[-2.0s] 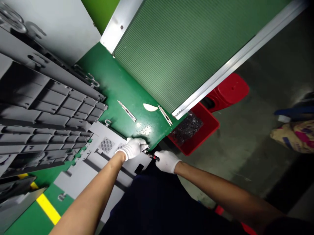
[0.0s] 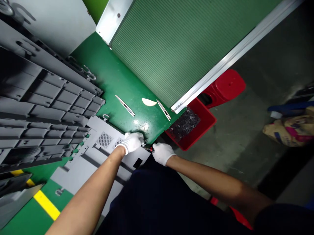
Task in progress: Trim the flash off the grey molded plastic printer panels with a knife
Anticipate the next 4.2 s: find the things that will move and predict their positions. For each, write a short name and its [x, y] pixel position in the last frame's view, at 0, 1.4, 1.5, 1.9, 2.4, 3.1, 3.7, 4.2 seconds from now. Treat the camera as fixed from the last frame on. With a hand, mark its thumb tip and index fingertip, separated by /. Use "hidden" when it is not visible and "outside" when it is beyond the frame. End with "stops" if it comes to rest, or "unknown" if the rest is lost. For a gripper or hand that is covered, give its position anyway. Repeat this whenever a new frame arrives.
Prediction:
grey plastic printer panel with two vent grilles: [96, 166] [109, 171] stops
red and black cutting pliers: [150, 149] [152, 143] [145, 138] [126, 133] [124, 131] [124, 129] [124, 129] [130, 127]
right hand: [154, 151]/[155, 150] [149, 145]/[153, 149] [140, 140]/[146, 144] [121, 135]/[131, 138] [120, 132]/[131, 137] [118, 130]/[131, 135] [118, 131]/[130, 134] [128, 129]/[135, 136]

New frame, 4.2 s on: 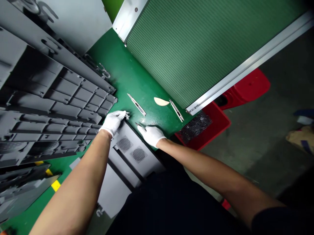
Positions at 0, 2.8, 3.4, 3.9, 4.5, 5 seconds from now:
grey plastic printer panel with two vent grilles: [120, 168] [117, 163] [117, 160] stops
red and black cutting pliers: [141, 126] [164, 148] [163, 144] stops
left hand: [129, 113]/[128, 116] [166, 141]/[158, 144] [162, 137]/[157, 141] stops
right hand: [139, 128]/[146, 135] [164, 152]/[169, 155] [163, 147]/[168, 151] [163, 148]/[169, 154] [161, 148]/[169, 149] [159, 148]/[167, 150]

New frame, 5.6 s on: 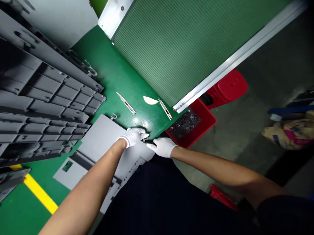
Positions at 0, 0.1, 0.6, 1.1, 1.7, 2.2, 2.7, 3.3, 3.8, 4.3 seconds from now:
grey plastic printer panel with two vent grilles: [102, 159] [102, 159] [102, 158] [102, 157] [108, 159] [110, 159] [110, 159] [110, 162] stops
red and black cutting pliers: [150, 142] [150, 142] [149, 142] [157, 140] [140, 134] [121, 125] [121, 126] [120, 126] stops
left hand: [148, 135]/[143, 140] [148, 135]/[143, 139] [149, 136]/[143, 139] [164, 133]/[162, 135] [121, 115]/[116, 120] [118, 115]/[116, 120] [118, 116]/[116, 121] stops
right hand: [147, 145]/[155, 146] [148, 145]/[155, 147] [147, 145]/[155, 146] [154, 143]/[158, 150] [136, 134]/[143, 141] [116, 127]/[127, 133] [117, 128]/[127, 134] [116, 130]/[128, 133] [114, 128]/[126, 133] [113, 130]/[126, 133]

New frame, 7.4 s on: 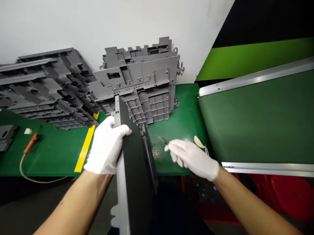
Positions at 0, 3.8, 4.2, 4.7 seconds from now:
grey plastic printer panel with two vent grilles: [133, 171] [125, 158] [123, 160] [123, 160]
slim trimming knife: [168, 143] [145, 187] [136, 115] [133, 115]
left hand: [128, 131]/[122, 129] [114, 100]/[100, 99] [130, 92]/[131, 103] [129, 93]/[128, 104]
right hand: [171, 146]/[168, 154] [150, 180]/[160, 199] [138, 116]/[151, 120] [133, 115]/[154, 118]

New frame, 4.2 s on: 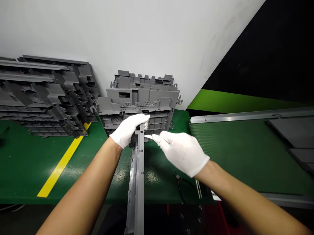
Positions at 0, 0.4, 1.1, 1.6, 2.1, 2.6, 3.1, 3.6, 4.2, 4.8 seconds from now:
right hand: [156, 140]/[162, 143] [151, 138]/[165, 142] [154, 141]/[166, 144] [155, 142]/[166, 143] [156, 143]/[168, 145] [157, 143]/[169, 146] [157, 143]/[168, 148] stops

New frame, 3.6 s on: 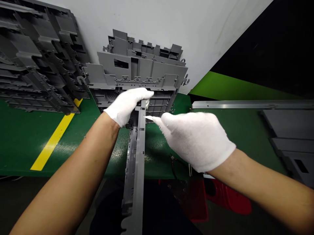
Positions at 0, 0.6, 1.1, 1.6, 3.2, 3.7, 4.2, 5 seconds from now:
grey plastic printer panel with two vent grilles: [137, 166] [137, 167] [137, 168] [137, 168] [111, 161] [51, 188] outside outside
slim trimming knife: [155, 119] [155, 120] [155, 120] [155, 121] [159, 154] [143, 151] outside [146, 150]
left hand: [154, 94]/[148, 102] [154, 93]/[148, 101] [154, 93]/[148, 101] [154, 93]/[148, 101] [95, 181]/[93, 165] unknown
right hand: [160, 123]/[174, 129] [160, 123]/[173, 130] [160, 124]/[174, 131] [158, 125]/[174, 132] [154, 151]/[155, 163] [136, 146]/[135, 156] outside [142, 130]/[129, 141]

